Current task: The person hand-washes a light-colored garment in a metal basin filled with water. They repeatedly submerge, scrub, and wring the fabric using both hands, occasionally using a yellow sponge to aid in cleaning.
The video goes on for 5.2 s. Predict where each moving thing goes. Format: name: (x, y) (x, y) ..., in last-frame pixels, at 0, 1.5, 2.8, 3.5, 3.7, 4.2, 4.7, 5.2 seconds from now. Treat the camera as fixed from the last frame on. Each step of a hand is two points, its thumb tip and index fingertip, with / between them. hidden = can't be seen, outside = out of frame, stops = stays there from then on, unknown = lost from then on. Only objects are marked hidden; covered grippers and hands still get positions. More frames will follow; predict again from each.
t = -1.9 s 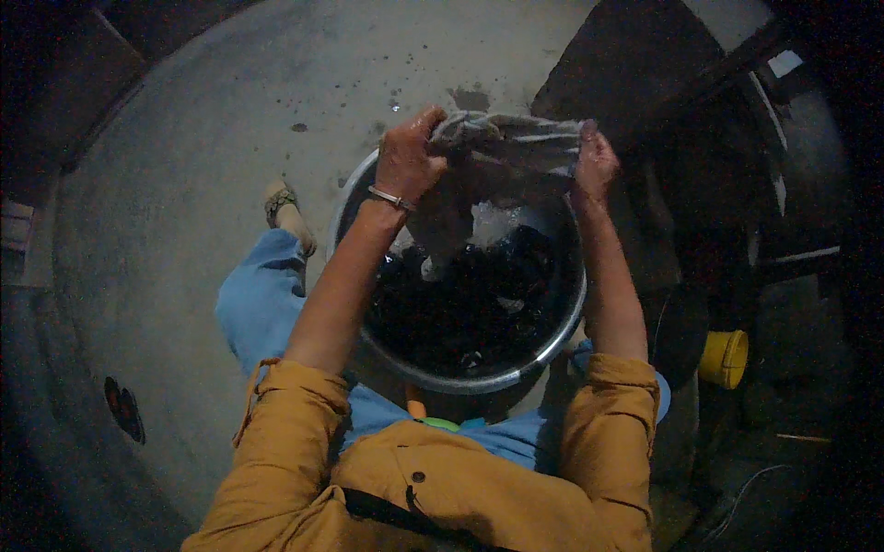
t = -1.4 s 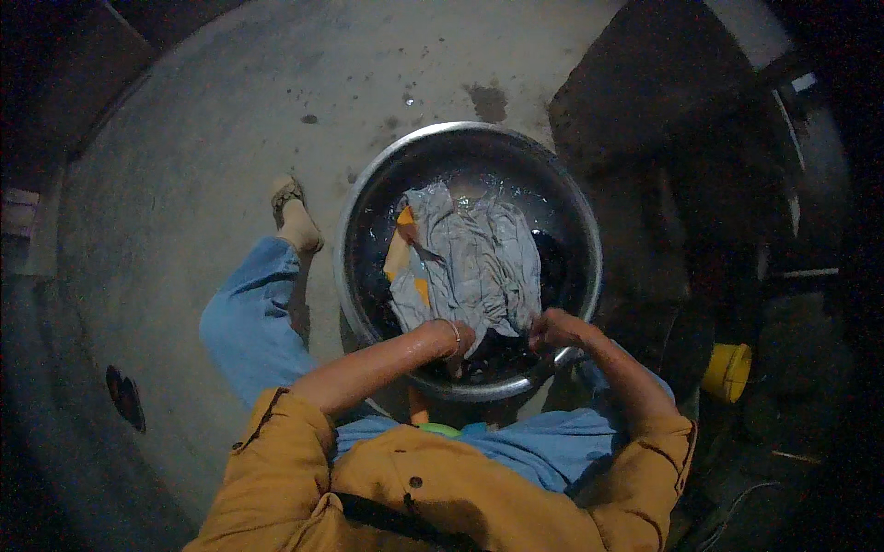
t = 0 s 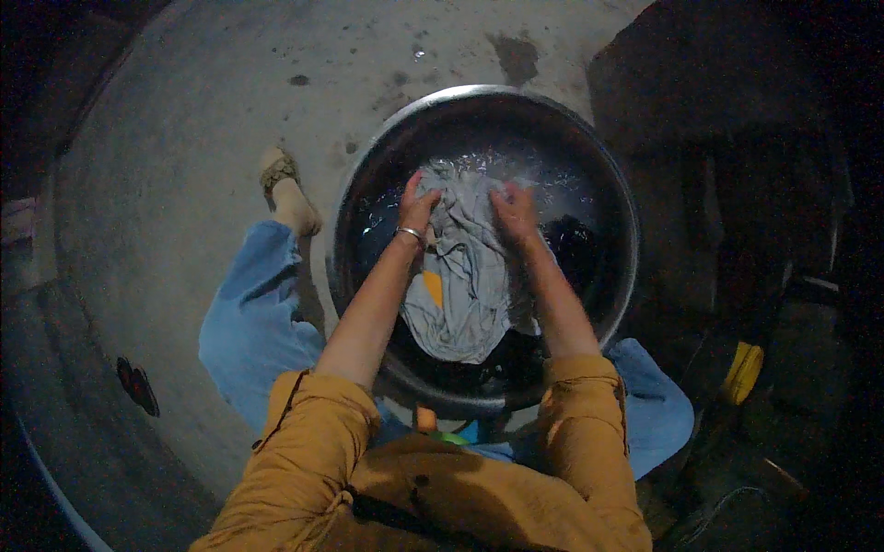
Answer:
left hand: (437, 194)/(420, 173) (432, 182)/(433, 177) (425, 185)/(441, 191) (449, 190)/(465, 190) (411, 181)/(440, 189) (425, 186)/(453, 196) (413, 186)/(439, 194) (441, 192)/(458, 197)
right hand: (497, 195)/(505, 185) (526, 179)/(535, 183) (521, 170)/(537, 164) (468, 183)/(473, 184) (521, 164)/(534, 153) (406, 246)/(418, 246) (508, 179)/(523, 165) (436, 210)/(443, 217)

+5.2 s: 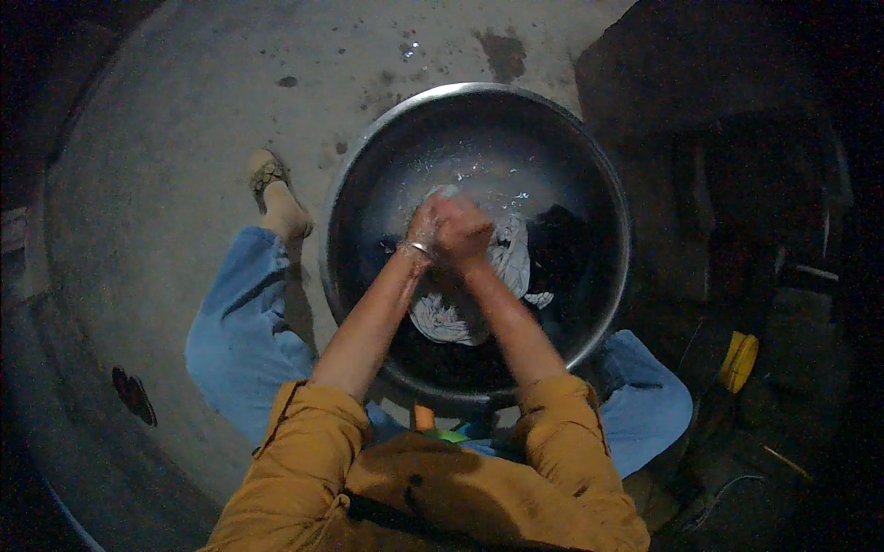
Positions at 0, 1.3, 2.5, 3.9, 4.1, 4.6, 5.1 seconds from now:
grey garment with yellow patches: (467, 269) (470, 270) (467, 194) (481, 196) (484, 202) (477, 209) (474, 228)
large round metal basin: (475, 244) (475, 244) (475, 244) (484, 208) (487, 216) stops
left hand: (439, 190)/(456, 195) (443, 255)/(459, 207) (426, 181)/(403, 180) (446, 174)/(427, 166) (470, 188)/(462, 176) (440, 164)/(431, 159) (463, 158)/(477, 174)
right hand: (434, 208)/(441, 215) (490, 253)/(500, 235) (494, 225)/(502, 214) (623, 239)/(641, 208) (541, 186)/(539, 150) (525, 144)/(540, 123) (444, 183)/(455, 181)

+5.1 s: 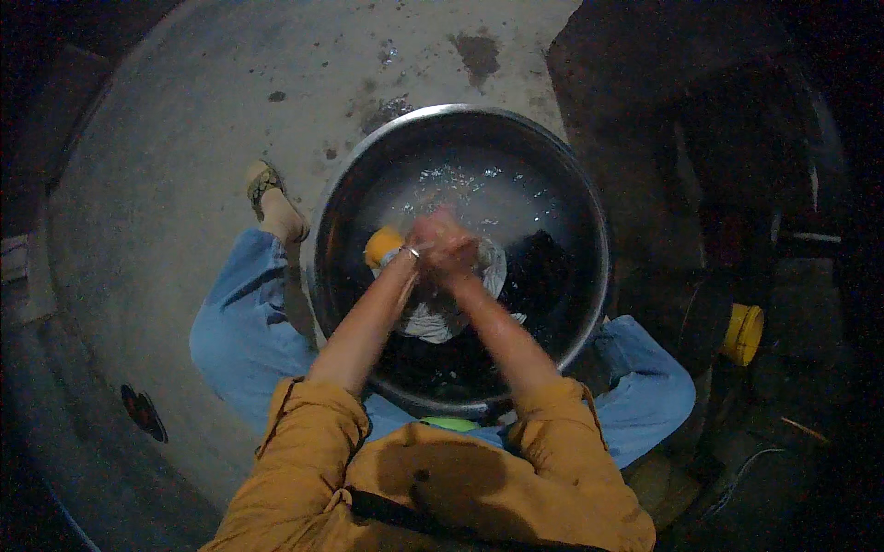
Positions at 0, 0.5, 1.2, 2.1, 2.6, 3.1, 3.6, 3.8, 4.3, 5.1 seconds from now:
grey garment with yellow patches: (445, 276) (457, 263) (452, 256) (456, 258) (441, 270) (456, 264) (445, 276) (446, 270) (485, 252) (451, 257)
left hand: (440, 205)/(455, 220) (435, 198)/(432, 197) (411, 196)/(430, 201) (412, 195)/(437, 206) (437, 213)/(449, 223) (430, 264)/(438, 228) (442, 269)/(444, 257) (448, 268)/(462, 259) (429, 241)/(455, 239) (415, 231)/(410, 201)
right hand: (417, 231)/(429, 229) (481, 200)/(488, 190) (505, 177)/(522, 172) (486, 194)/(500, 185) (451, 212)/(453, 210) (508, 243)/(510, 223) (490, 274)/(488, 246) (507, 243)/(505, 223) (565, 170)/(559, 147) (495, 198)/(509, 193)

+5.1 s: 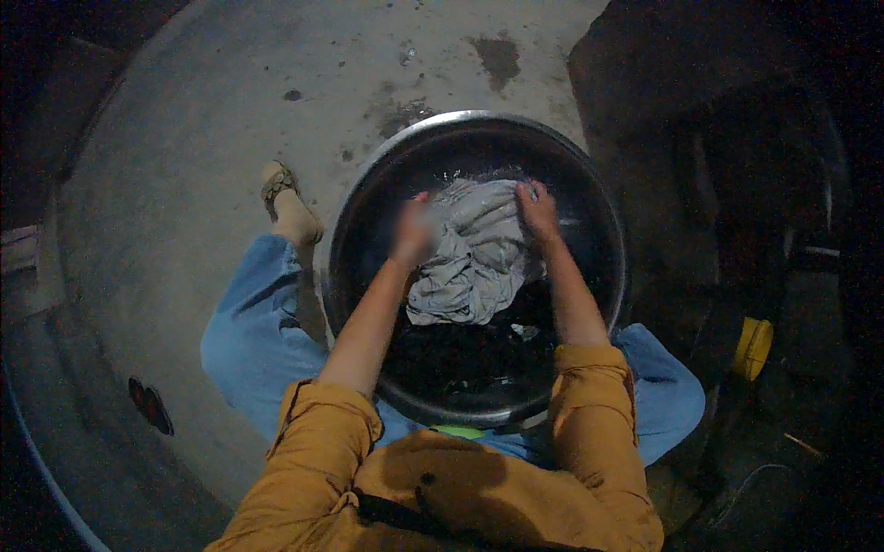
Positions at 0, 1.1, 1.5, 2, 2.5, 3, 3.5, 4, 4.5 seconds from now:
grey garment with yellow patches: (472, 251) (462, 263) (475, 254) (463, 267) (497, 248) (510, 281) (461, 230) (468, 236) (472, 237)
left hand: (436, 225)/(431, 195) (436, 198)/(448, 196) (467, 199)/(479, 207) (426, 191)/(448, 199) (517, 215)/(500, 221) (505, 236)/(531, 244) (434, 201)/(408, 187) (444, 187)/(435, 179) (465, 184)/(481, 194)
right hand: (516, 191)/(529, 187) (457, 224)/(465, 214) (483, 186)/(491, 188) (432, 237)/(434, 234) (546, 188)/(545, 201) (550, 189)/(553, 187) (487, 197)/(499, 179) (486, 192)/(491, 187) (473, 186)/(487, 180)

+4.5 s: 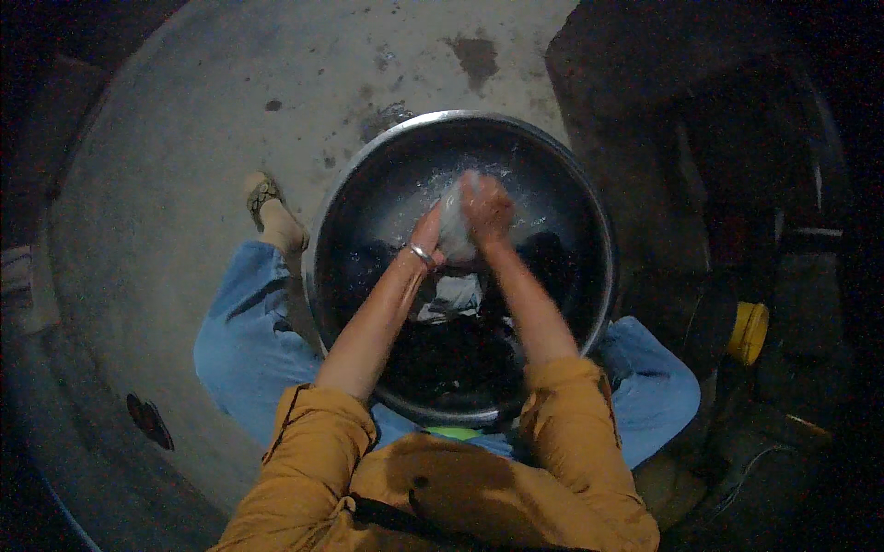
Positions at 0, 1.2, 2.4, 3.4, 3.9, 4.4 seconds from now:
grey garment with yellow patches: (453, 251) (465, 249) (453, 256) (454, 255) (511, 187) (488, 252)
left hand: (444, 193)/(463, 202) (416, 189)/(446, 197) (413, 203)/(440, 211) (442, 202)/(460, 219) (475, 107)/(461, 118) (465, 277)/(462, 257)
right hand: (454, 195)/(470, 187) (494, 186)/(506, 183) (406, 247)/(414, 243) (458, 197)/(464, 205) (590, 111)/(580, 146) (538, 289)/(540, 285)

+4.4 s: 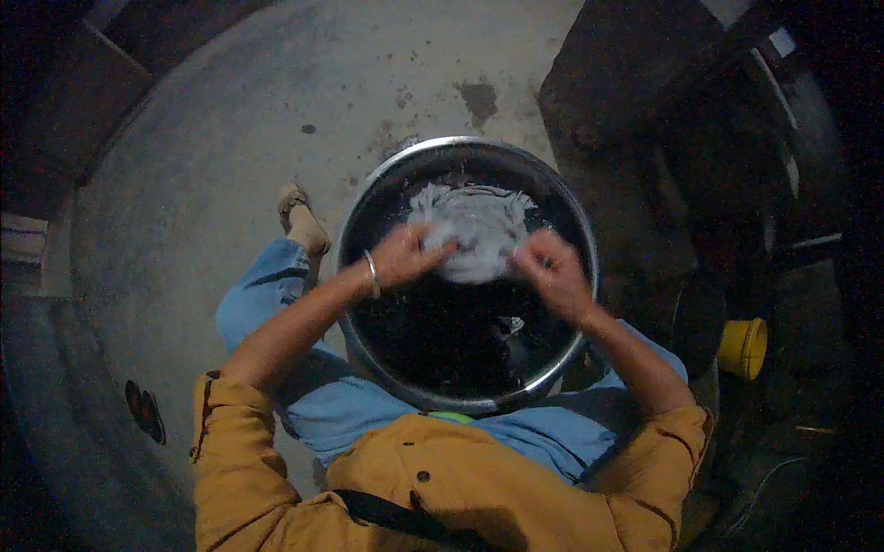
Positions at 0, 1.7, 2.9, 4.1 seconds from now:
grey garment with yellow patches: (472, 232) (444, 301) (460, 288) (453, 298)
left hand: (452, 253)/(452, 242) (427, 222)/(444, 221) (421, 211)/(437, 216) (417, 211)/(444, 219)
right hand: (518, 262)/(522, 261) (431, 236)/(448, 224) (495, 208)/(526, 199) (450, 239)/(458, 222)

